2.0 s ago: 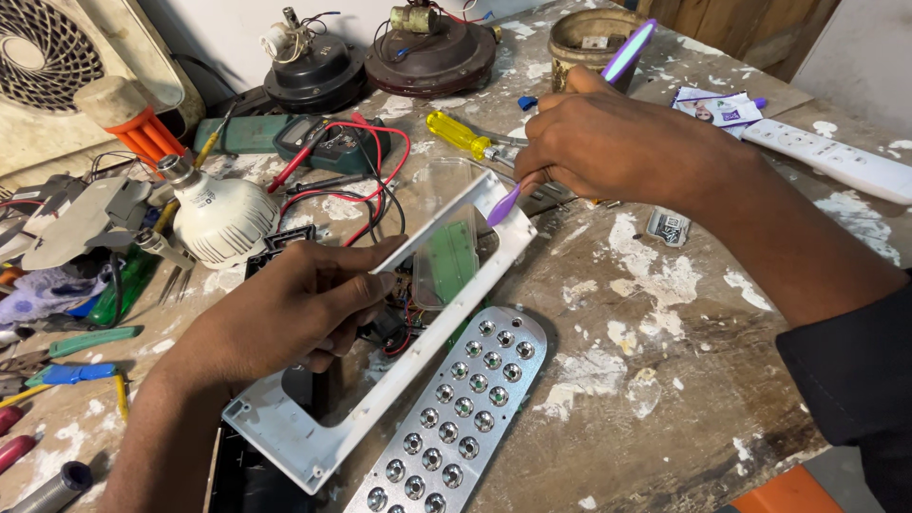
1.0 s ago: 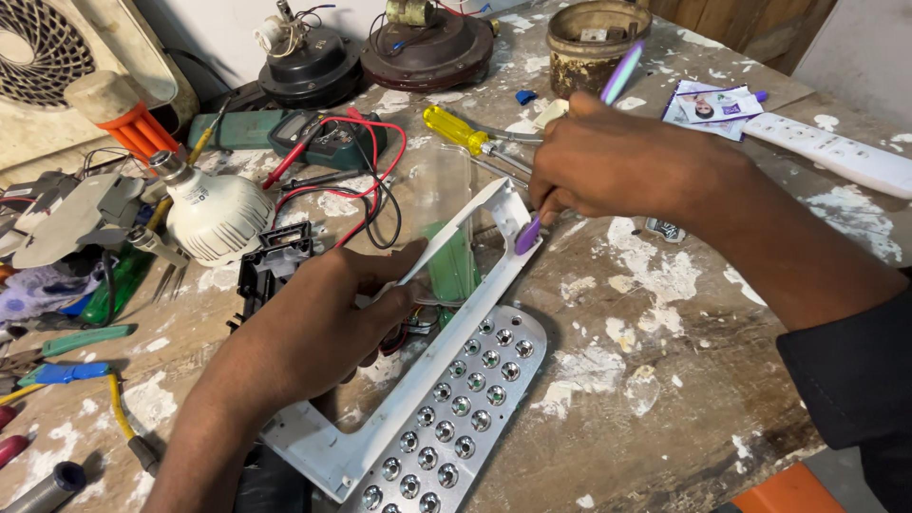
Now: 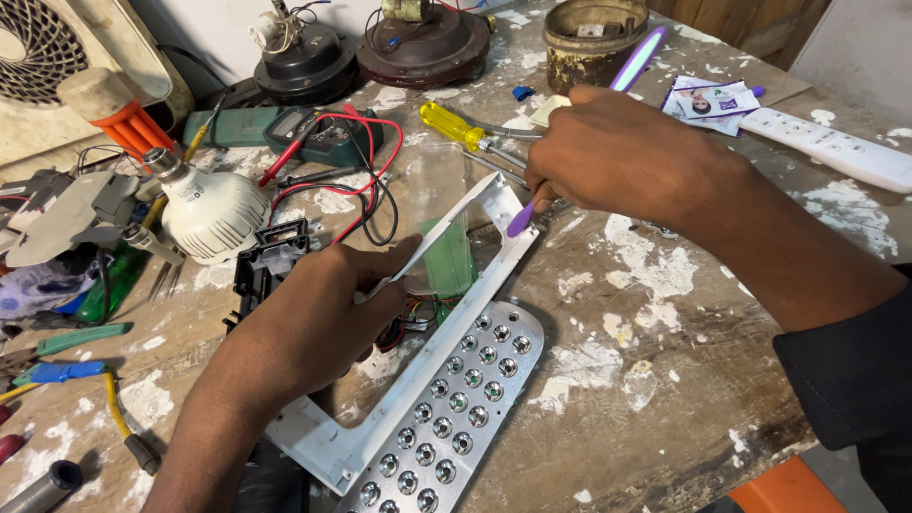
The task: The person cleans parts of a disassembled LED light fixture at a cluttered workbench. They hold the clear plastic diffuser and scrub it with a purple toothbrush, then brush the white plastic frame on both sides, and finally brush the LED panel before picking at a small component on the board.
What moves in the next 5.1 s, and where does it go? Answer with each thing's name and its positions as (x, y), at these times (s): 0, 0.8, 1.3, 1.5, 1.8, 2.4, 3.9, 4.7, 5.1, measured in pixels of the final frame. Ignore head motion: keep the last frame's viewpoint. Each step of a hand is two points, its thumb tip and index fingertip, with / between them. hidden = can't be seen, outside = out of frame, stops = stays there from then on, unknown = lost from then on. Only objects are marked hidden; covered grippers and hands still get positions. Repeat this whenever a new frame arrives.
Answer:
purple toothbrush: (586, 133) (602, 154) (604, 151) (597, 143) (610, 164) (607, 154) (552, 206) (554, 211) (555, 198)
right hand: (543, 182)/(539, 186) (565, 190)/(580, 194) (554, 185)/(568, 186) (543, 190)/(559, 188) (557, 213)/(565, 205) (549, 203)/(570, 199) (522, 251)/(545, 250) (524, 251)/(511, 254) (524, 249)/(509, 246)

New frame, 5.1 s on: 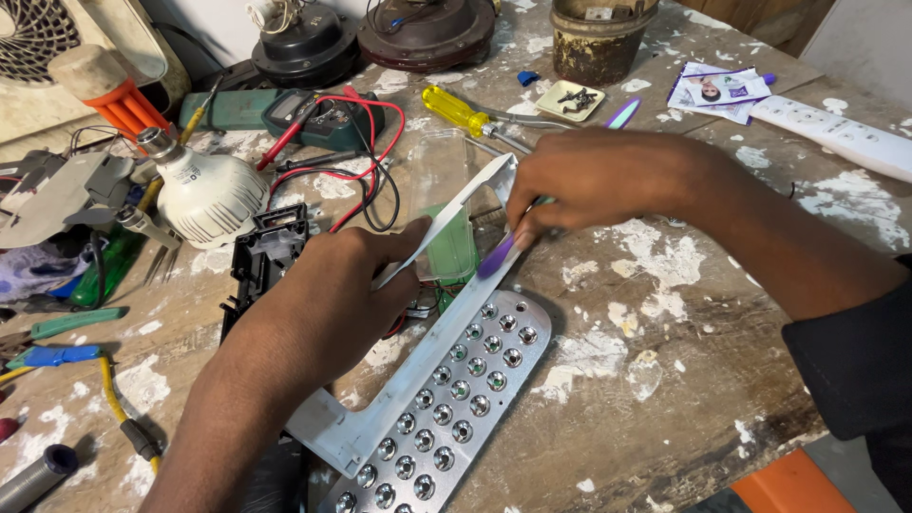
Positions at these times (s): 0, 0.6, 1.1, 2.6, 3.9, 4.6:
white plastic frame: (412, 316) (410, 317) (411, 314) (432, 300) (409, 190) (371, 167)
purple toothbrush: (559, 187) (552, 181) (517, 222) (464, 283) (486, 101) (512, 120)
left hand: (412, 282)/(425, 228) (413, 281)/(424, 228) (422, 280)/(427, 231) (427, 251)/(431, 245) (360, 163)/(372, 178) (324, 155)/(328, 149)
right hand: (527, 239)/(511, 235) (528, 226)/(509, 227) (504, 260)/(483, 264) (452, 327)/(442, 320) (468, 111)/(460, 88) (456, 161)/(473, 136)

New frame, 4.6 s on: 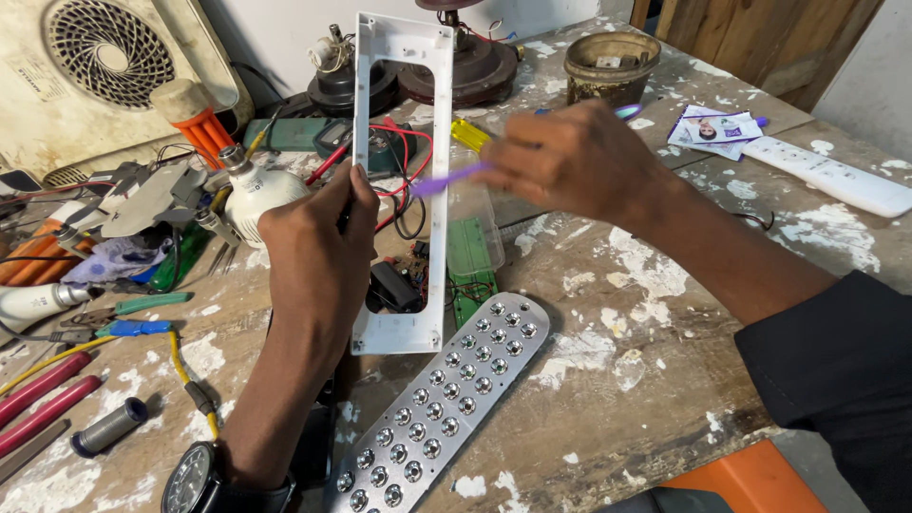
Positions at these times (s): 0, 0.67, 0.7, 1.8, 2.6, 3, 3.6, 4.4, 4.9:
white plastic frame: (402, 185) (406, 182) (403, 181) (401, 182) (447, 216) (445, 218) (450, 225) (454, 239) (452, 236)
purple toothbrush: (527, 150) (528, 160) (517, 177) (492, 256) (498, 192) (532, 135) (533, 132) (595, 81) (595, 81)
left hand: (364, 173)/(367, 169) (365, 170)/(361, 149) (364, 169)/(359, 149) (357, 167)/(372, 198) (408, 192)/(408, 196) (410, 193)/(418, 228) (421, 203)/(426, 207) (431, 214)/(430, 198) (425, 211)/(424, 195)
right hand: (476, 183)/(492, 163) (475, 203)/(506, 181) (471, 219)/(503, 197) (458, 308)/(473, 261) (441, 253)/(459, 216) (468, 177)/(480, 145) (482, 176)/(494, 150) (525, 109)/(544, 87) (524, 102)/(549, 88)

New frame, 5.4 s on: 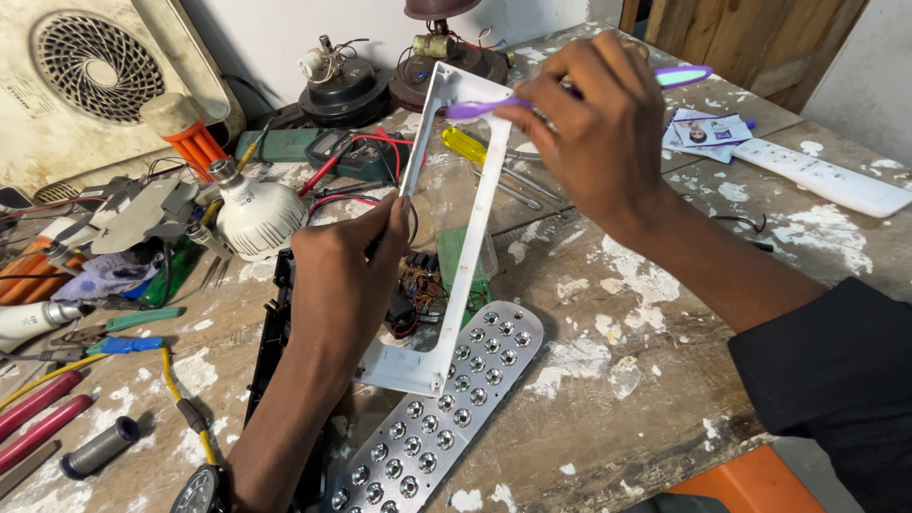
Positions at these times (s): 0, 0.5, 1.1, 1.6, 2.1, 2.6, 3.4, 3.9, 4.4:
white plastic frame: (435, 231) (436, 240) (504, 241) (556, 226) (561, 254) (566, 263) stops
purple toothbrush: (577, 93) (546, 97) (521, 112) (548, 117) (543, 159) (531, 161) (496, 226) (491, 202) (525, 147)
clear plastic diffuser: (465, 231) (465, 231) (465, 231) (465, 231) (465, 231) (465, 231) (468, 227) (464, 224) (455, 177)
left hand: (405, 207)/(403, 191) (404, 203)/(403, 217) (462, 254)/(461, 234) (506, 337)/(499, 266) (467, 308)/(468, 285) (461, 309)/(468, 285) (441, 281)/(423, 247) (451, 276)/(440, 219) (459, 235)/(379, 145)
right hand: (503, 119)/(532, 102) (498, 108)/(515, 102) (494, 126)/(499, 131) (533, 124)/(536, 136) (537, 173)/(551, 169) (526, 169)/(536, 163) (479, 247)/(503, 226) (477, 223)/(499, 203) (479, 176)/(508, 175)

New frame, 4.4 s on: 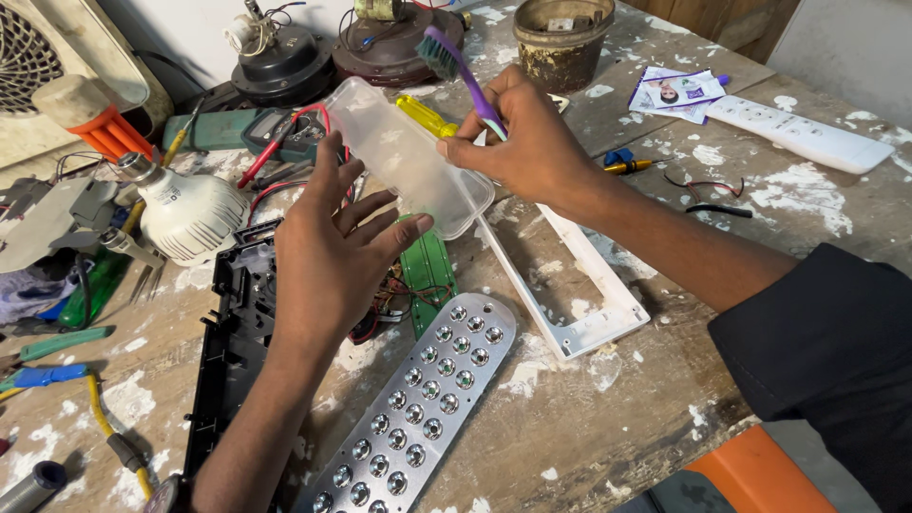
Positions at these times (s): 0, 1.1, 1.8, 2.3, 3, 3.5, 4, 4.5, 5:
white plastic frame: (543, 238) (543, 238) (521, 228) (520, 227) (523, 222) (528, 225) stops
purple toothbrush: (489, 117) (491, 96) (503, 117) (506, 109) (506, 108) (508, 117) (518, 136) (515, 119) (524, 120)
clear plastic diffuser: (409, 157) (501, 196) (539, 216) (515, 205) (512, 200) (519, 207) (526, 220) (530, 221) (533, 223)
left hand: (424, 219)/(326, 123) (518, 301)/(459, 193) (540, 365)/(515, 283) (535, 363)/(521, 278) (532, 354)/(536, 299) (542, 349)/(534, 307) (541, 354)/(533, 312) (540, 354)/(529, 320) (539, 355)/(528, 322)
right hand: (441, 152)/(472, 149) (462, 110)/(480, 106) (486, 136)/(493, 114) (482, 123)/(491, 104) (480, 121)/(486, 98) (488, 130)/(501, 108) (507, 147)/(515, 134) (499, 130)/(497, 101) (506, 126)/(512, 115)

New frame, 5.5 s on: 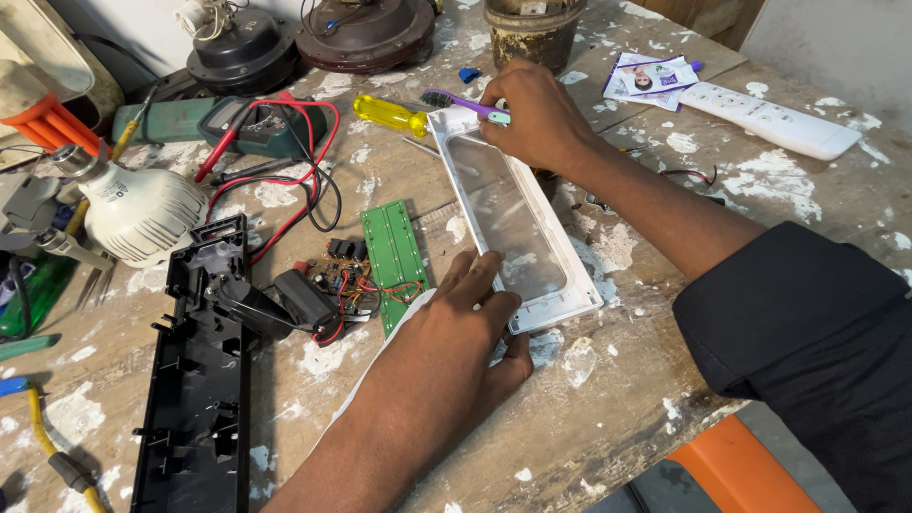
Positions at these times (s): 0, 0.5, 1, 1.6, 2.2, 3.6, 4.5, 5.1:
white plastic frame: (512, 215) (511, 214) (505, 232) (528, 269) (532, 282) (512, 246) (525, 253) (525, 253)
purple toothbrush: (496, 115) (498, 108) (486, 107) (491, 135) (477, 124) (479, 116) (435, 157) (438, 135)
clear plastic diffuser: (509, 215) (509, 215) (501, 230) (524, 268) (528, 281) (509, 244) (520, 252) (520, 252)
left hand: (516, 348)/(503, 316) (525, 342)/(505, 322) (520, 389)/(498, 356) (547, 442)/(530, 353) (552, 460)/(527, 378) (537, 397)/(510, 319) (452, 369)/(455, 303) (455, 326)/(427, 292)
right hand: (485, 126)/(487, 108) (492, 118)/(483, 110) (474, 128)/(473, 110) (479, 159)/(478, 133) (449, 140)/(464, 126) (462, 131)/(474, 115) (413, 180)/(420, 163) (412, 153)/(420, 139)

